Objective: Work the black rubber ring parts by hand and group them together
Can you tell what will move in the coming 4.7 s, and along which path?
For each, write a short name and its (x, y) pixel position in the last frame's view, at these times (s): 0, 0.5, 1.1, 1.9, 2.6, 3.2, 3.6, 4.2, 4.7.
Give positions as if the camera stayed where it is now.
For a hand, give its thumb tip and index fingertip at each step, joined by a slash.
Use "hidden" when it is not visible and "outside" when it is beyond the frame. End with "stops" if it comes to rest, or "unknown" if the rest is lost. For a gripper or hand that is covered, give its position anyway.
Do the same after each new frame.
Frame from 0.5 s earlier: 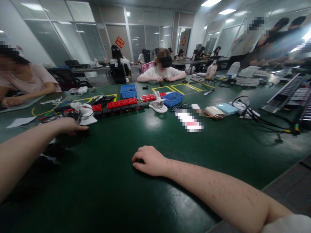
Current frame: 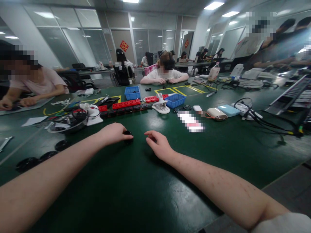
black rubber ring part: (127, 136) (137, 171) (123, 187) (131, 188) (133, 187) (131, 176) (129, 187) (131, 183) (134, 188)
left hand: (134, 137)/(126, 139) (134, 189)/(137, 154) (130, 204)/(143, 181) (131, 198)/(141, 182) (134, 207)/(143, 179) (135, 189)/(138, 174) (133, 200)/(144, 180) (134, 192)/(138, 175) (137, 208)/(140, 161)
right hand: (147, 138)/(144, 135) (131, 166)/(132, 155) (132, 199)/(123, 210) (132, 197)/(124, 197) (177, 116)/(182, 114) (123, 192)/(126, 175) (129, 198)/(121, 198) (130, 192)/(123, 191) (117, 217)/(121, 180)

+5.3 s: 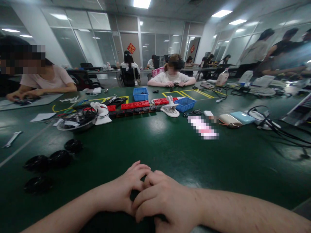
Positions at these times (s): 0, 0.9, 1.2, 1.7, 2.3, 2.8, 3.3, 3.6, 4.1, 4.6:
black rubber ring part: (142, 194) (145, 192) (148, 198) (149, 192) (150, 199) (150, 196) (149, 206) (152, 199) (144, 194) (149, 197)
left hand: (143, 218)/(157, 201) (143, 199)/(151, 194) (148, 216)/(159, 172) (151, 201)/(153, 179) (150, 219)/(151, 163) (150, 205)/(155, 185) (152, 232)/(160, 176) (166, 228)/(158, 188) (148, 203)/(154, 189) (154, 220)/(153, 178)
right hand: (153, 227)/(141, 225) (151, 203)/(141, 200) (148, 212)/(133, 196) (143, 206)/(138, 190) (141, 227)/(132, 196) (142, 213)/(141, 195) (151, 218)/(139, 220) (139, 229)/(144, 192) (156, 213)/(139, 217) (143, 226)/(137, 192)

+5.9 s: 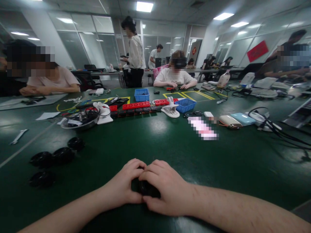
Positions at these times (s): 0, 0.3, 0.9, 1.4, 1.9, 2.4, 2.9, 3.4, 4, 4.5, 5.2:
black rubber ring part: (148, 187) (144, 196) (147, 190) (147, 199) (149, 191) (145, 197) (148, 194) (146, 201) (147, 194) (149, 194) (144, 193)
left hand: (143, 197)/(151, 183) (139, 204)/(155, 191) (145, 202)/(153, 182) (146, 219)/(160, 174) (154, 215)/(152, 182) (144, 216)/(160, 174) (149, 208)/(154, 185) (144, 224)/(158, 174) (146, 206)/(151, 188) (152, 209)/(156, 174) (142, 204)/(158, 189)
right hand: (145, 202)/(139, 184) (152, 208)/(138, 209) (146, 202)/(141, 190) (141, 218)/(132, 196) (139, 208)/(141, 187) (138, 219)/(128, 199) (145, 209)/(136, 197) (140, 224)/(130, 196) (147, 205)/(137, 195) (140, 213)/(135, 186) (152, 203)/(142, 209)

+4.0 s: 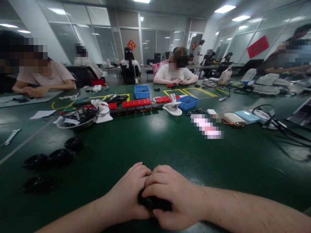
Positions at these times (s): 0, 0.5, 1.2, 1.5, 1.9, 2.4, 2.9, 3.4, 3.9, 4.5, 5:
black rubber ring part: (154, 199) (156, 201) (150, 200) (155, 203) (153, 198) (152, 209) (150, 203) (153, 198) (150, 203) (152, 193) (151, 201)
left hand: (151, 212)/(156, 192) (159, 215)/(161, 177) (148, 210)/(165, 194) (156, 220)/(161, 177) (146, 208)/(157, 194) (151, 230)/(160, 176) (146, 210)/(162, 199) (155, 214)/(154, 184) (143, 212)/(164, 200) (151, 206)/(152, 185) (140, 205)/(165, 186)
right hand: (155, 215)/(144, 203) (149, 227)/(141, 193) (161, 213)/(150, 219) (149, 228)/(141, 199) (154, 213)/(145, 201) outside/(141, 201) (156, 217)/(143, 213) (146, 225)/(145, 191) (157, 219)/(143, 212) (149, 213)/(144, 188) (162, 213)/(142, 207)

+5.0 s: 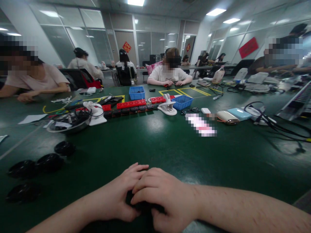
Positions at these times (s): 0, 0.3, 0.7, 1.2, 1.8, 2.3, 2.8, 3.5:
black rubber ring part: (143, 203) (146, 203) (146, 194) (144, 203) (145, 199) (146, 202) (146, 197) (142, 190)
left hand: (133, 207)/(159, 186) (144, 232)/(154, 175) (144, 201)/(145, 185) (138, 212)/(157, 184) (136, 206)/(149, 194) (147, 227)/(155, 174) (140, 211)/(151, 194) (147, 193)/(147, 180)
right hand: (153, 214)/(133, 209) (139, 228)/(130, 193) (143, 209)/(136, 190) (146, 219)/(131, 206) (146, 213)/(134, 198) (138, 232)/(129, 193) (143, 211)/(132, 198) (139, 201)/(136, 184)

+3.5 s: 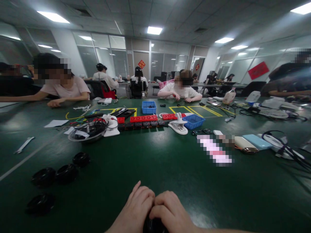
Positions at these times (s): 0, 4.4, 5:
left hand: (158, 227)/(158, 211) (156, 221)/(166, 208) (156, 231)/(167, 209)
right hand: outside/(150, 217) outside/(139, 228) (157, 229)/(147, 222)

